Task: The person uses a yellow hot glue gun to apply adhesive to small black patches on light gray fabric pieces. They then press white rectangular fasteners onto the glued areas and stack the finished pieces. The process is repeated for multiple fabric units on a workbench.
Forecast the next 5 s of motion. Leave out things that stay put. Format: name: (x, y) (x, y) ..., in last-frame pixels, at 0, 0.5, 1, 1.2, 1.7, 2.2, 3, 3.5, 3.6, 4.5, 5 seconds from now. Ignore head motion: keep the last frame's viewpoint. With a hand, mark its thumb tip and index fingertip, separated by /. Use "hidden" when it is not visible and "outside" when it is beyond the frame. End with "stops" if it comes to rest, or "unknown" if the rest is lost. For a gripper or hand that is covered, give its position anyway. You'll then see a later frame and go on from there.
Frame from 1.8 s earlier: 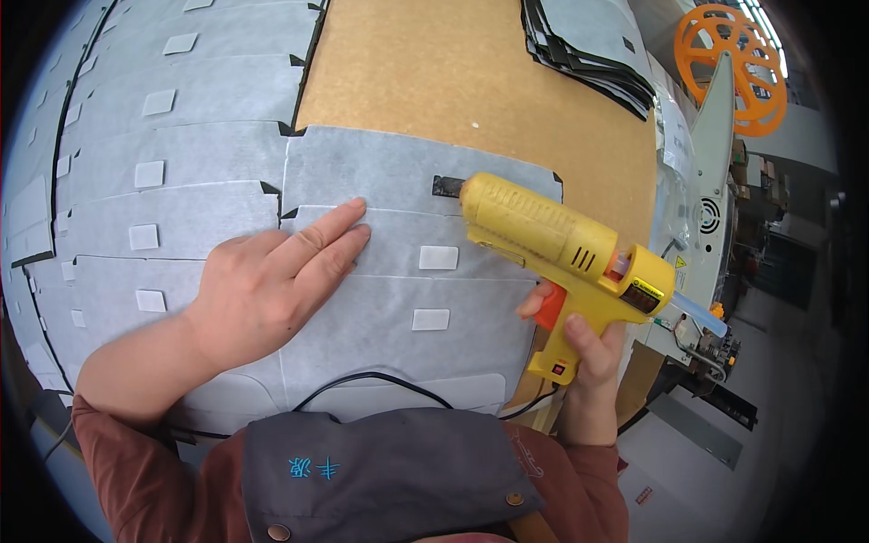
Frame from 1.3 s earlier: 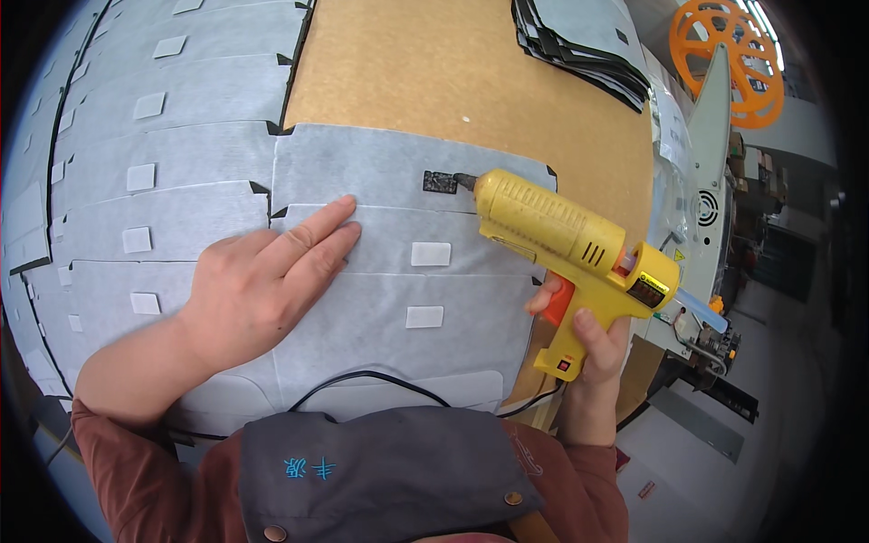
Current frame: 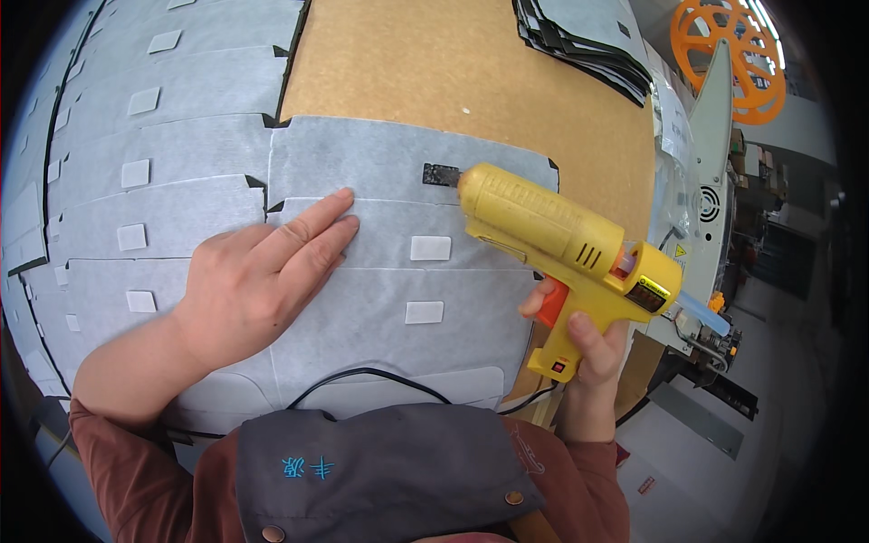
yellow hot glue gun: (573, 254) (565, 252) (570, 252) (576, 248) (576, 261) (626, 253) (627, 287) (632, 292) stops
white rectangular fastener: hidden hidden hidden hidden hidden hidden hidden (391, 447) (394, 449) (455, 238) (441, 174)
bunch of white fasteners: hidden hidden hidden hidden hidden hidden (293, 341) (342, 411) (346, 415) hidden hidden
left hand: (317, 255)/(345, 222) (319, 255)/(346, 223) (318, 256)/(346, 223) (316, 256)/(345, 224) (317, 253)/(344, 224) (322, 250)/(343, 225) (293, 376)/(348, 260) (356, 444)/(405, 340) (368, 445)/(408, 347) (379, 218)/(382, 210) (388, 185)/(416, 163)
right hand: (570, 320)/(568, 253) (562, 318)/(562, 250) (567, 319)/(564, 252) (572, 312)/(565, 252) (576, 323)/(568, 263) (643, 296)/(608, 269) (631, 313)/(612, 323) (463, 438)/(496, 423) (422, 448)/(448, 438) (467, 230)/(480, 229) (449, 162)/(460, 171)

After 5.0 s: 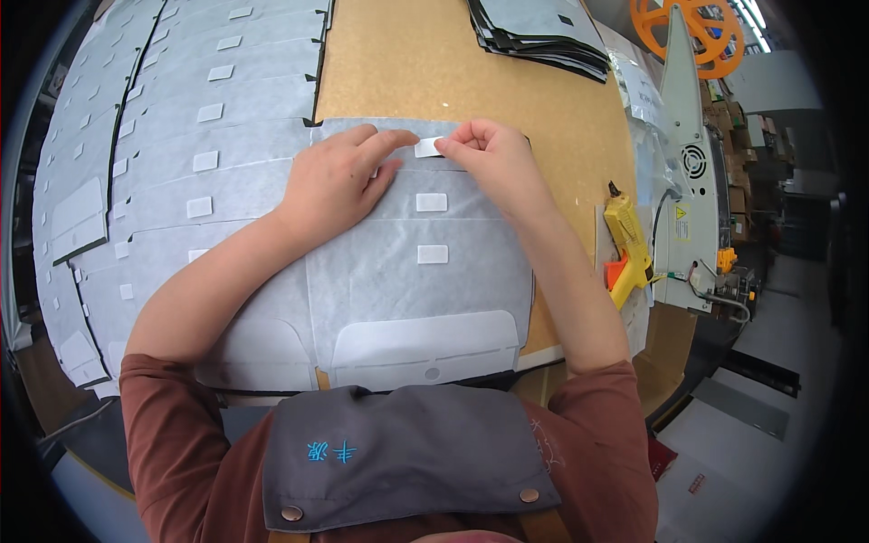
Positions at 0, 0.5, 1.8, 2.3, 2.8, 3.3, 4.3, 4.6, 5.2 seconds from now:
white rectangular fastener: (429, 147) (431, 149) (433, 150) (433, 150) (433, 150) (423, 151) (330, 171) (70, 160) hidden
batch of overlapping gray fabric pieces: (424, 258) (424, 258) (424, 258) (424, 258) (424, 258) (413, 246) (344, 262) (114, 252) (90, 270)
left hand: (394, 162)/(411, 143) (398, 168)/(421, 154) (390, 164)/(411, 131) (331, 118)/(348, 92) (327, 120)/(351, 111) (290, 154)/(304, 150) (244, 252)/(246, 235) (66, 255)/(67, 253) (60, 271)/(53, 260)
right hand: (438, 144)/(450, 153) (451, 151)/(462, 147) (460, 153)/(468, 115) (364, 92)/(364, 45) (357, 215)/(350, 185) (431, 142)/(447, 124) (460, 235)/(462, 142) (177, 190)/(169, 163) (119, 205)/(109, 187)

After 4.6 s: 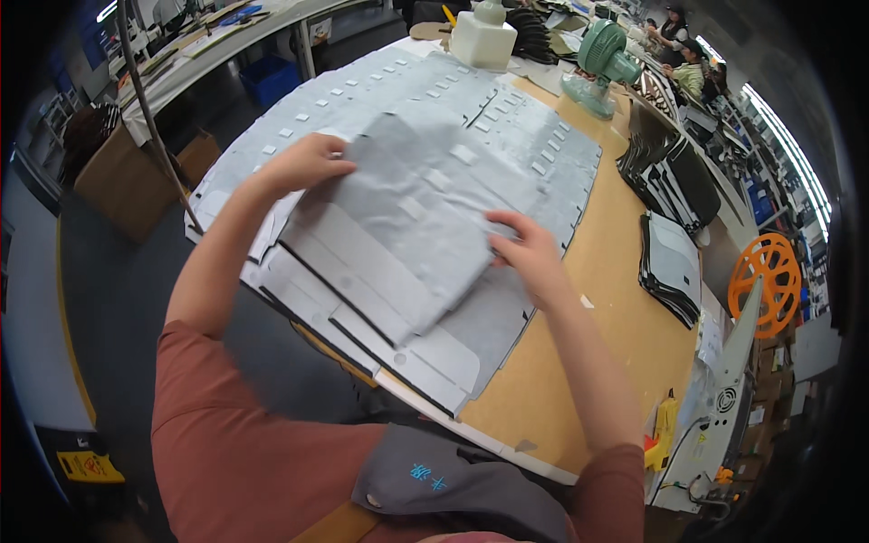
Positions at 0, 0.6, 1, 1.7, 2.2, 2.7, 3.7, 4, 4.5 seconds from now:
bunch of white fasteners: hidden hidden hidden hidden (420, 375) (416, 332) hidden hidden hidden
batch of overlapping gray fabric pieces: (407, 220) (316, 194) (330, 189) stops
gray fabric piece with black patch: (675, 258) (675, 258) (675, 258) (675, 258) (686, 254) (601, 239) (546, 364) (552, 367) (568, 330)
gray fabric piece with black patch: hidden hidden hidden hidden (703, 279) (703, 279) (703, 279) (703, 279) (686, 262)
left hand: (350, 171)/(341, 169) (275, 160)/(272, 146) (317, 167)/(330, 179) (461, 334)/(472, 343) (455, 349)/(473, 353) (439, 283)/(455, 316) (504, 313)/(489, 322) (497, 318)/(488, 321) (461, 305)/(471, 304)
right hand: (489, 241)/(486, 221) (390, 193)/(391, 175) (560, 219)/(577, 190) (639, 267)/(651, 258) (680, 248)/(679, 252) (636, 294)/(637, 284) (643, 341)/(637, 333) (658, 290)/(670, 278) (646, 285)/(657, 269)

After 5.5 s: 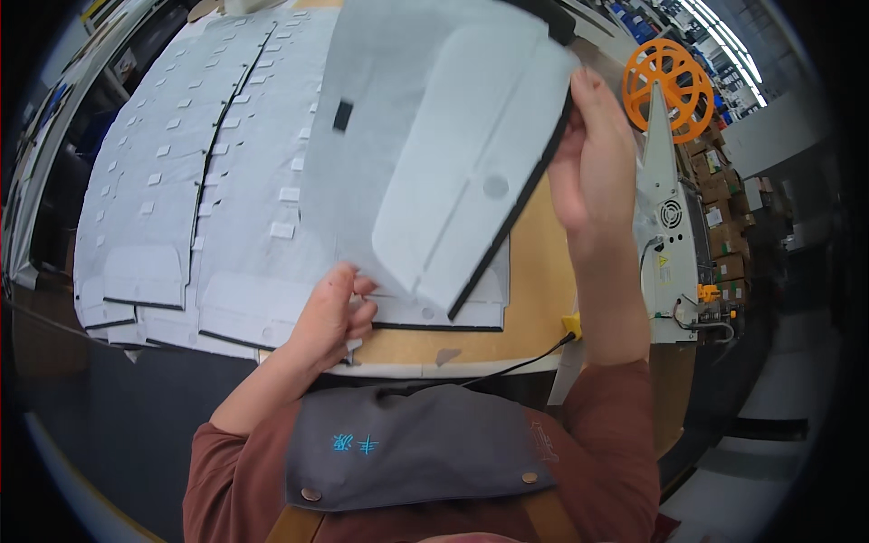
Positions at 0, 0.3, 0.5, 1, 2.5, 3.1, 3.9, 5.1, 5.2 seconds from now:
gray fabric piece with black patch: (428, 149) (427, 287) (440, 326) (442, 308) (413, 265) stops
gray fabric piece with black patch: hidden (540, 93) (540, 93) (540, 93) (540, 93) (538, 73) (390, 341) (423, 334) (423, 334)
left hand: (355, 265)/(380, 265) (342, 287)/(344, 285) (353, 293)/(351, 271) (349, 277)/(335, 224) (329, 272)/(330, 262) (330, 272)/(331, 264) (296, 278)/(370, 294) (344, 339)/(333, 283) (347, 341)/(335, 286)
right hand: (584, 76)/(563, 68) (558, 283)/(553, 272) (526, 346)/(522, 338) (502, 360)/(498, 359) (509, 130)/(520, 108) (556, 97)/(554, 93) (496, 251)/(489, 256) (493, 317)/(504, 280) (496, 316)/(503, 280)

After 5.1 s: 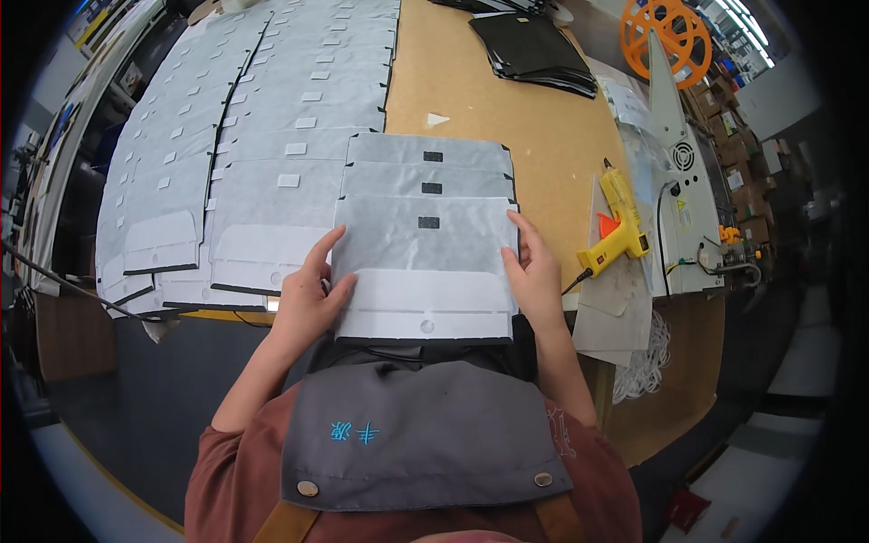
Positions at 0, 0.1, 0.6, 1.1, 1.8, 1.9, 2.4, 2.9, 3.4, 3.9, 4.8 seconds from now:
bunch of white fasteners: hidden hidden hidden hidden hidden hidden hidden hidden (438, 227) (475, 274) (486, 263)
gray fabric piece with black patch: (430, 152) (430, 152) (422, 157) (443, 155) (431, 159) (432, 161) (449, 122) stops
gray fabric piece with black patch: (429, 183) (429, 183) (428, 188) (452, 179) (439, 187) (440, 190) (449, 152) stops
gray fabric piece with black patch: (426, 266) (428, 267) (425, 264) (452, 247) (436, 260) (435, 263) (448, 222) (441, 222) stops
left hand: (350, 282)/(337, 225) (354, 285)/(339, 229) (366, 179)/(353, 158) (397, 157)/(394, 131) (380, 157)/(371, 150) (379, 158)/(371, 151) (384, 121)/(372, 113) (382, 180)/(390, 160) (448, 169)/(467, 179) (483, 221)/(503, 235) (502, 221)/(523, 219)
right hand: (504, 256)/(511, 216) (506, 255)/(511, 217) (498, 175)/(512, 137) (496, 151)/(511, 145) (504, 194)/(508, 145) (506, 200)/(502, 159) (513, 162)/(510, 139) (483, 182)/(497, 142) (446, 253)/(448, 205) (502, 283)/(502, 277) (507, 240)/(534, 195)

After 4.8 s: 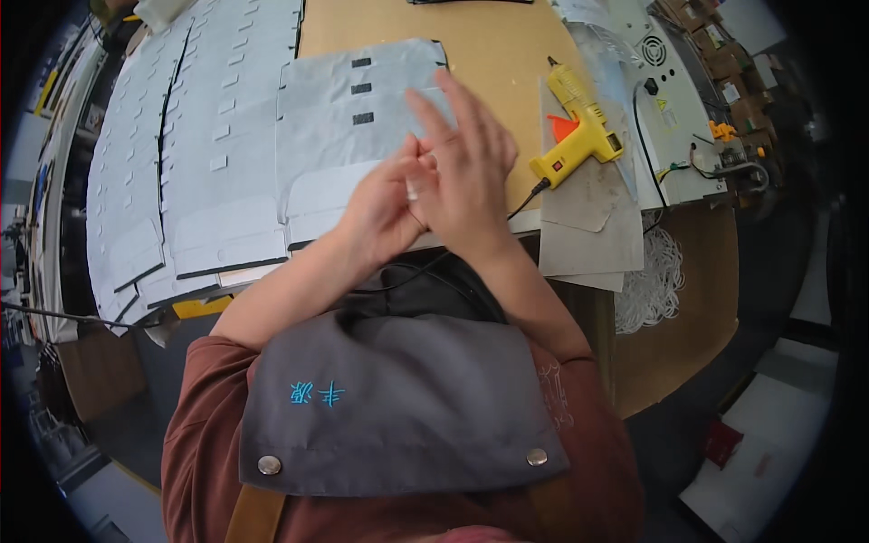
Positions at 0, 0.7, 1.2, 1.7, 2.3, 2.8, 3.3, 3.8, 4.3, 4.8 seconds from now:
yellow hot glue gun: (584, 128) (579, 120) (592, 121) (705, 68) (452, 100) (432, 127) (438, 130) (443, 132) (437, 125) (451, 126)
bunch of white fasteners: (413, 191) (281, 224) hidden hidden hidden hidden hidden hidden hidden hidden
left hand: (418, 142)/(445, 135) (277, 165)/(301, 146) (273, 191)/(298, 187) (326, 254)/(339, 241) (327, 182)/(333, 167) (326, 179)/(334, 149) (325, 181)/(334, 148) unknown
right hand: (406, 159)/(419, 100) (555, 140)/(586, 165) (572, 137)/(587, 140) (702, 117)/(679, 84) (471, 164)/(461, 119) (446, 172)/(440, 135) (452, 178)/(444, 137) (453, 177)/(450, 140) (446, 168)/(444, 135) (460, 163)/(460, 134)

